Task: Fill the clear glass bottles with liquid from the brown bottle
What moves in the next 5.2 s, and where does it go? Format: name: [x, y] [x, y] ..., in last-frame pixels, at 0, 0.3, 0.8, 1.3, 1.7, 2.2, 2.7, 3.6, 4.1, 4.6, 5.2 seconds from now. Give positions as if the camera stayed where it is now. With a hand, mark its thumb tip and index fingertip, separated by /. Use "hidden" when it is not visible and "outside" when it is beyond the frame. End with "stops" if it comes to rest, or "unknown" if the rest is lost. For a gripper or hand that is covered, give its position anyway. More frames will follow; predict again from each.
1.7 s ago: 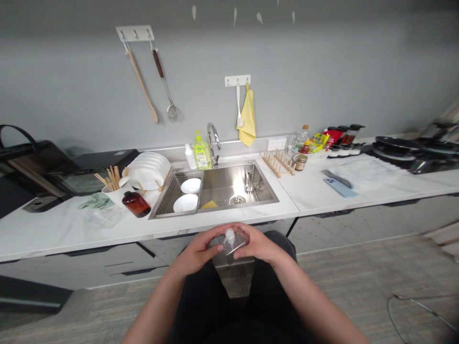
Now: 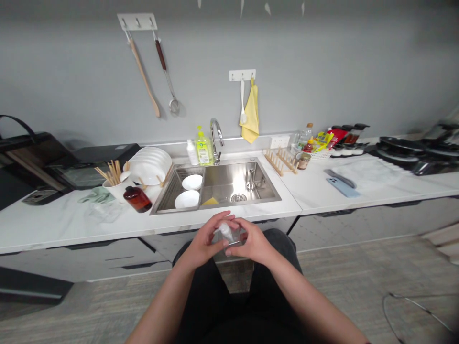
clear square glass bottle: [231, 237] [229, 241] [230, 239] [231, 238] [229, 236] [241, 222] [257, 204] stops
white pump top with tube: [224, 228] [217, 231] [206, 223] [210, 224] [211, 226] [135, 224] [124, 216] [127, 214] stops
brown bottle: [138, 200] [138, 200] [138, 200] [138, 200] [138, 200] [138, 200] [138, 200] [138, 197] [186, 219] [236, 260] [232, 263]
black bottle cap: [129, 189] [129, 189] [129, 189] [129, 189] [129, 189] [129, 189] [129, 189] [130, 188] [177, 206] [232, 254] [228, 260]
left hand: [232, 239]/[230, 213] [231, 232]/[226, 220] [215, 222]/[212, 217] [220, 227]/[219, 220] [216, 228]/[215, 222] [140, 226]/[134, 226] [129, 219]/[121, 216] [147, 195]/[122, 190] [193, 222]/[178, 205] [225, 253]/[229, 224] [238, 263]/[236, 238]
right hand: [223, 256]/[226, 226] [222, 262]/[224, 232] [224, 257]/[227, 231] [224, 257]/[228, 231] [224, 254]/[227, 228] [236, 229]/[241, 213] [255, 210]/[260, 194] [260, 211]/[268, 192] [232, 249]/[232, 223] [229, 283]/[225, 242] [226, 286]/[224, 246]

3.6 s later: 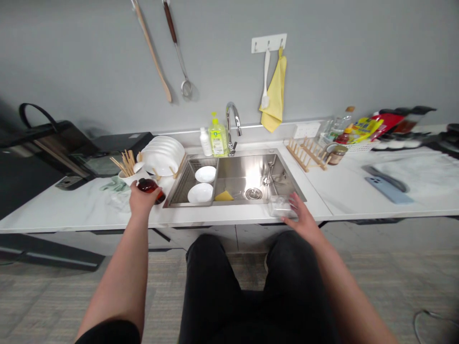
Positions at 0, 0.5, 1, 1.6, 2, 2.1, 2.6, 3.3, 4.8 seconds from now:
brown bottle: [151, 190] [200, 222] [261, 295] [255, 296] [255, 288] [256, 277] [257, 273] [257, 265] [244, 251]
black bottle cap: [142, 182] [189, 210] [255, 283] [251, 291] [251, 278] [251, 269] [250, 263] [181, 228] [155, 205]
left hand: [160, 188]/[136, 182] [206, 224]/[190, 204] [245, 275]/[250, 239] [262, 292]/[259, 257] [259, 284]/[262, 255] [254, 271]/[257, 254] [251, 264]/[247, 249] [185, 229]/[183, 221] [254, 267]/[244, 237]
right hand: [281, 215]/[292, 192] [250, 259]/[250, 229] [247, 304]/[243, 256] [243, 305]/[241, 259] [243, 295]/[243, 252] [244, 292]/[245, 250] [245, 287]/[247, 248] [248, 280]/[250, 244] [229, 276]/[238, 230]

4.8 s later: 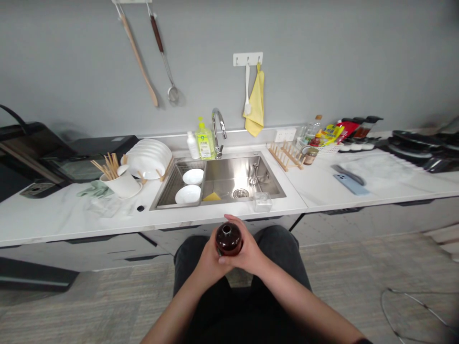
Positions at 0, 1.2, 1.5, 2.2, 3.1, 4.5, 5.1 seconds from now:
clear square glass bottle: [262, 202] [247, 169] [236, 163] [235, 168] [236, 171] stops
brown bottle: [229, 240] [210, 174] [217, 161] [221, 168] stops
left hand: [239, 256]/[230, 230] [219, 184]/[211, 170] [224, 170]/[218, 157] [225, 176]/[220, 164] [221, 177]/[221, 165] stops
right hand: [216, 265]/[223, 223] [244, 178]/[249, 165] [233, 171]/[237, 159] [233, 175]/[235, 166] [233, 178]/[235, 169] stops

